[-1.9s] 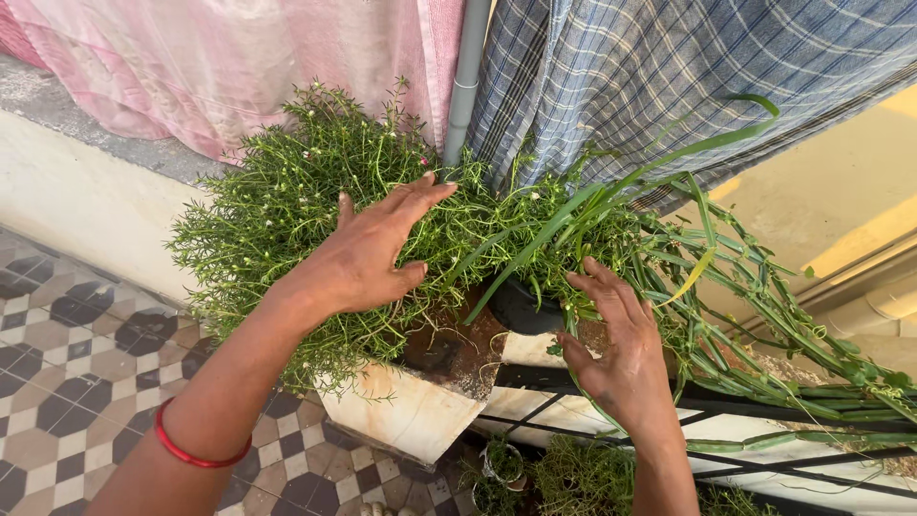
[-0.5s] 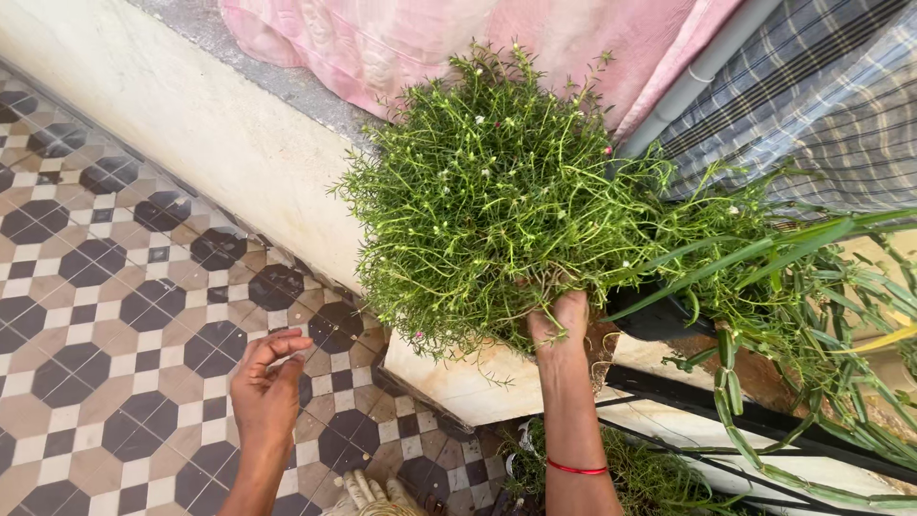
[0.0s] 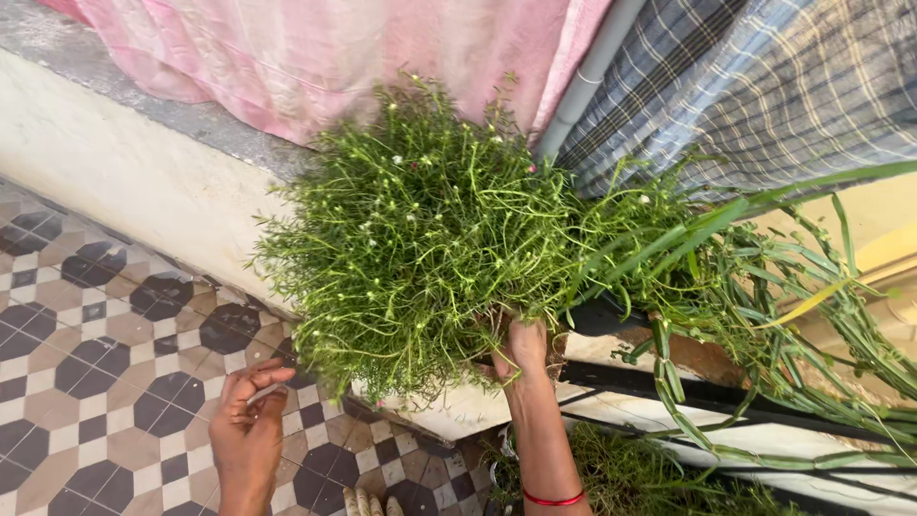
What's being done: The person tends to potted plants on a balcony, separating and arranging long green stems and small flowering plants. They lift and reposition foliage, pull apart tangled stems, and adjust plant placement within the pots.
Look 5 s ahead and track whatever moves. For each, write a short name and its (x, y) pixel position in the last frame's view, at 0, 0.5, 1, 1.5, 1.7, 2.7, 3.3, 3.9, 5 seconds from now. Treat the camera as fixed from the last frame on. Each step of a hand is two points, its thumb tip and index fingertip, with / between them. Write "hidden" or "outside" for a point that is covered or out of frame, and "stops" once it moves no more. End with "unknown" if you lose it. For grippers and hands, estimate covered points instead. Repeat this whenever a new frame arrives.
black pot with long-leaved plant: (616, 280) (616, 280) (625, 290) (608, 315) (601, 306) (617, 295) (625, 305) (619, 316) (634, 305)
left hand: (282, 388)/(288, 374) (383, 398)/(394, 381) (399, 465)/(422, 451) (398, 472)/(424, 457) (417, 459)/(440, 451) (538, 476)/(545, 450) (546, 466)/(553, 444) (575, 395)/(557, 331) (595, 380)/(582, 314)
right hand: (514, 310)/(510, 301) (615, 330)/(612, 323) (629, 305)/(618, 298) (634, 344)/(622, 341) (624, 334)/(610, 328) (615, 325)/(601, 314) (621, 333)/(611, 332) (643, 344)/(647, 343) (683, 336)/(678, 332)

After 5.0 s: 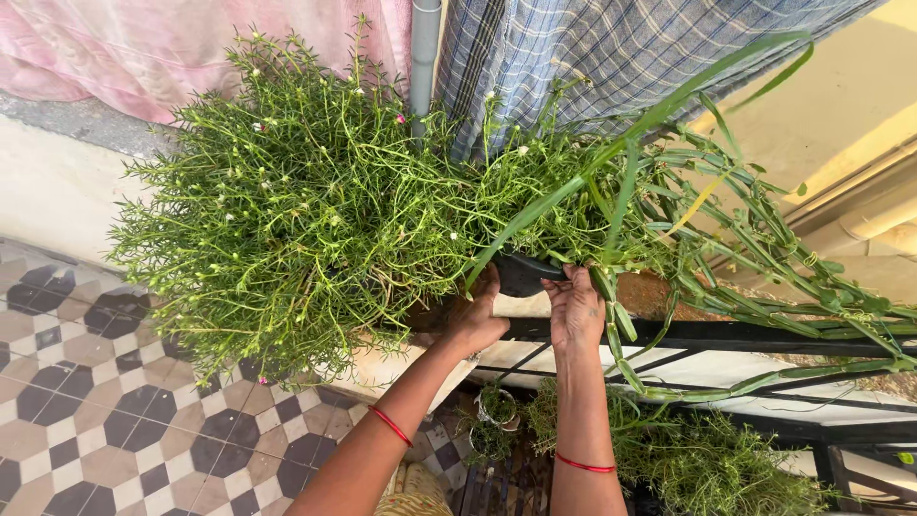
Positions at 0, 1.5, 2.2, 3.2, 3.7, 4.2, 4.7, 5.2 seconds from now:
black pot with long-leaved plant: (530, 244) (524, 206) stops
bushy flowering potted plant: (287, 215) (287, 215) (287, 215) (287, 215) (287, 215) (296, 205) (313, 215) (313, 216)
left hand: (503, 323)/(487, 261) (107, 413)/(107, 401) (59, 349)/(72, 332) (85, 225)/(96, 204) (139, 164)/(158, 147) (227, 211)/(257, 173) (227, 224)/(263, 191) (218, 252)/(256, 236)
right hand: (583, 268)/(580, 265) (412, 333)/(417, 332) (224, 281)/(211, 250) (142, 174)/(166, 111) (147, 217)/(183, 180) (215, 175)/(212, 140) (294, 202)/(295, 181) (261, 215)/(261, 176)

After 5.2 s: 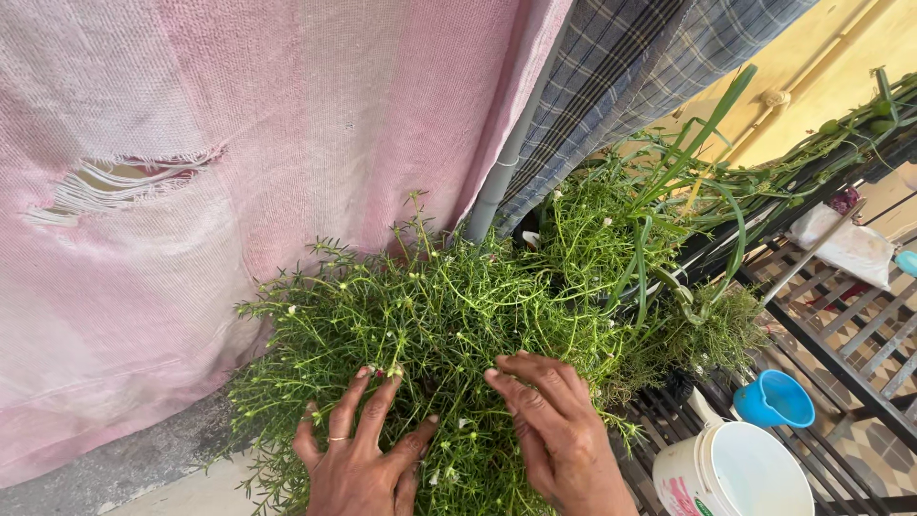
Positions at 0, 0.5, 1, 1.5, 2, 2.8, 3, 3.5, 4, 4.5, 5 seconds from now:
left hand: (409, 469)/(432, 426) (449, 459)/(440, 425) (484, 500)/(478, 472) (458, 463)/(439, 427) (449, 481)/(453, 453) (439, 439)/(425, 382) (437, 439)/(424, 381) (434, 443)/(432, 386) (440, 459)/(439, 408) (440, 462)/(439, 411) (417, 461)/(409, 405)
right hand: (518, 410)/(497, 377) (488, 480)/(482, 464) (490, 436)/(448, 393) (516, 442)/(483, 406) (467, 429)/(464, 408) (476, 446)/(473, 416) (476, 444)/(473, 416) (477, 442)/(473, 412) (477, 443)/(475, 417) (481, 439)/(462, 404) (467, 427)/(446, 389)

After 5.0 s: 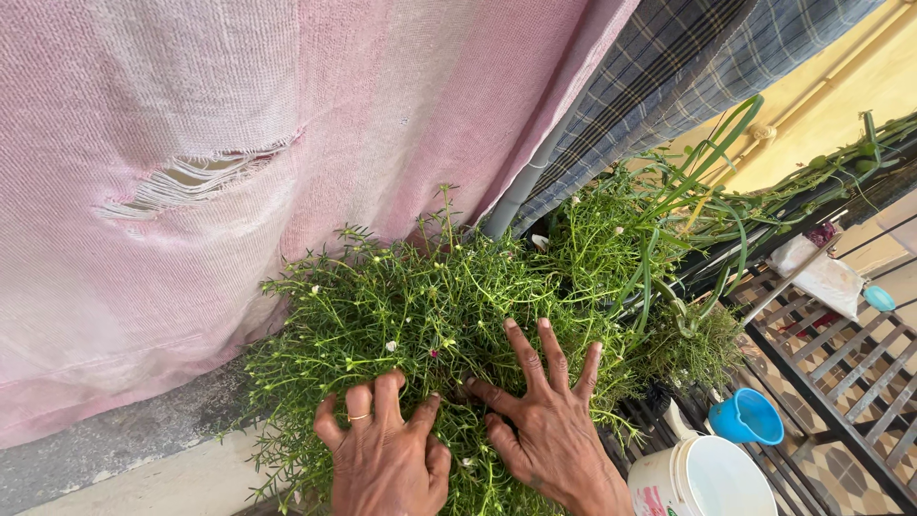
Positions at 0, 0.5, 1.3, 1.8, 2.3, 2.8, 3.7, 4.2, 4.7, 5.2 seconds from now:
bushy flowering potted plant: (441, 358) (443, 361) (441, 358) (442, 360) (444, 367) (444, 383) (444, 383) (428, 389) (424, 394) (420, 406)
left hand: (438, 452)/(429, 398) (455, 419)/(456, 382) (417, 408)/(462, 370) (410, 413)/(416, 375) (414, 418)/(418, 380) (334, 422)/(337, 389) (281, 499)/(275, 475) (304, 490)/(292, 440) (353, 501)/(361, 451) (325, 515)/(322, 458)
right hand: (490, 422)/(469, 385) (489, 425)/(470, 385) (496, 420)/(488, 387) (468, 473)/(476, 408) (523, 477)/(510, 407) (522, 464)/(535, 440) (347, 508)/(334, 491) (449, 432)/(445, 415) (427, 444)/(438, 421) (432, 497)/(426, 462)

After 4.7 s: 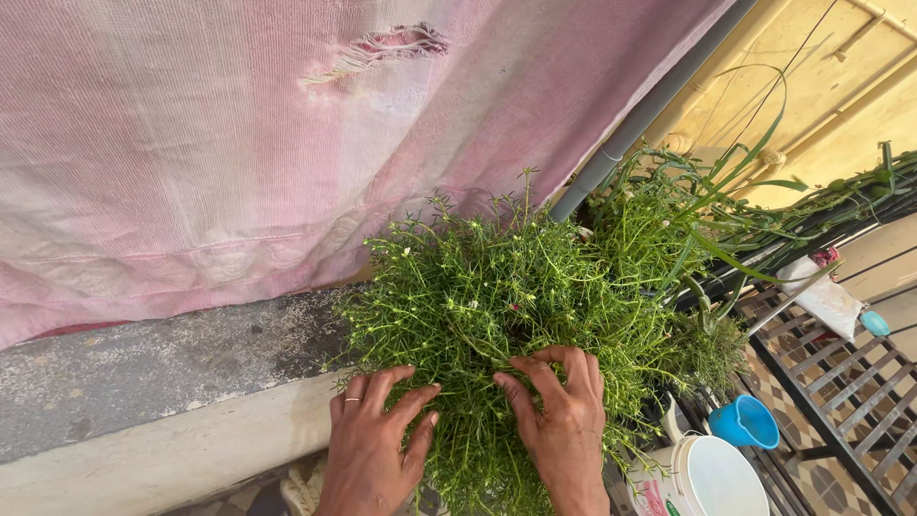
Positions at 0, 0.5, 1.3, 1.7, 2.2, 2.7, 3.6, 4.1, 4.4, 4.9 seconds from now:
bushy flowering potted plant: (494, 337) (493, 345) (477, 318) (481, 315) (499, 316) (496, 329) (497, 336) (488, 335) (476, 335) (495, 352)
left hand: (426, 424)/(433, 382) (396, 436)/(394, 386) outside/(372, 478) outside outside/(256, 478) (228, 453)/(243, 432) (362, 384)/(368, 336) (406, 349)/(406, 346) (343, 377)/(349, 378) (394, 423)/(381, 400)
right hand: (499, 379)/(508, 360) (500, 424)/(498, 393) (485, 459)/(467, 446) (473, 456)/(466, 437) (413, 414)/(404, 399) (382, 392)/(388, 383) outside (324, 437)/(327, 406) (409, 405)/(405, 355) (403, 404)/(400, 357)

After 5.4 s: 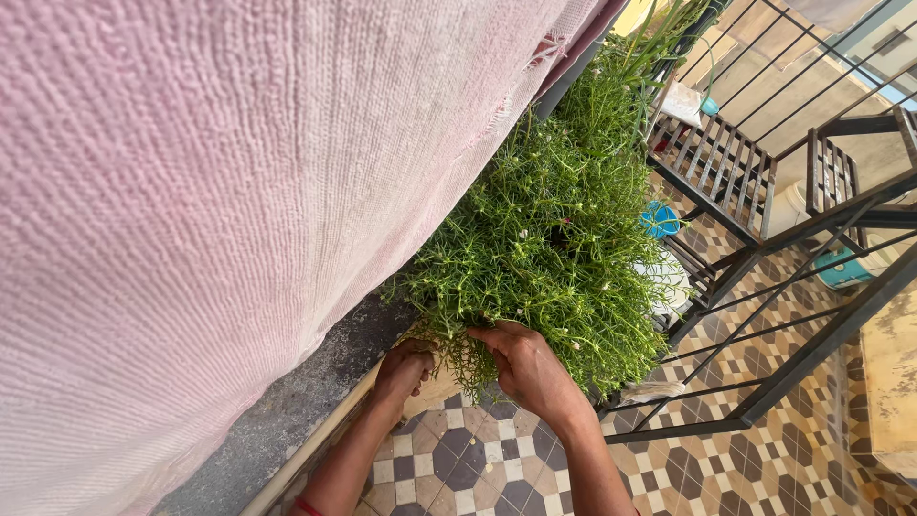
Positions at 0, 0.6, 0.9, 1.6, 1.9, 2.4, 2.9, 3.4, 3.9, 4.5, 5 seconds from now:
bushy flowering potted plant: (537, 261) (527, 255) (534, 261) (529, 254) (527, 250) (530, 251) (542, 261) (535, 279) (565, 296) (554, 272) (557, 254)
left hand: (430, 363)/(434, 348) (437, 350)/(440, 347) (440, 363)/(440, 365) (451, 358)/(456, 359) (451, 352)/(451, 357) (476, 363)/(476, 371) (506, 403)/(499, 405) (433, 370)/(436, 367) (429, 347)/(414, 317) (433, 298)/(426, 294) (506, 329)/(520, 332)
right hand: (505, 355)/(471, 329) (498, 356)/(465, 323) (474, 363)/(461, 349) (472, 379)/(472, 375) (516, 400)/(516, 397) (516, 364)/(523, 349) (504, 345)/(480, 275) (511, 365)/(499, 276) (531, 378)/(523, 287) (516, 375)/(509, 295) (520, 361)/(513, 287)

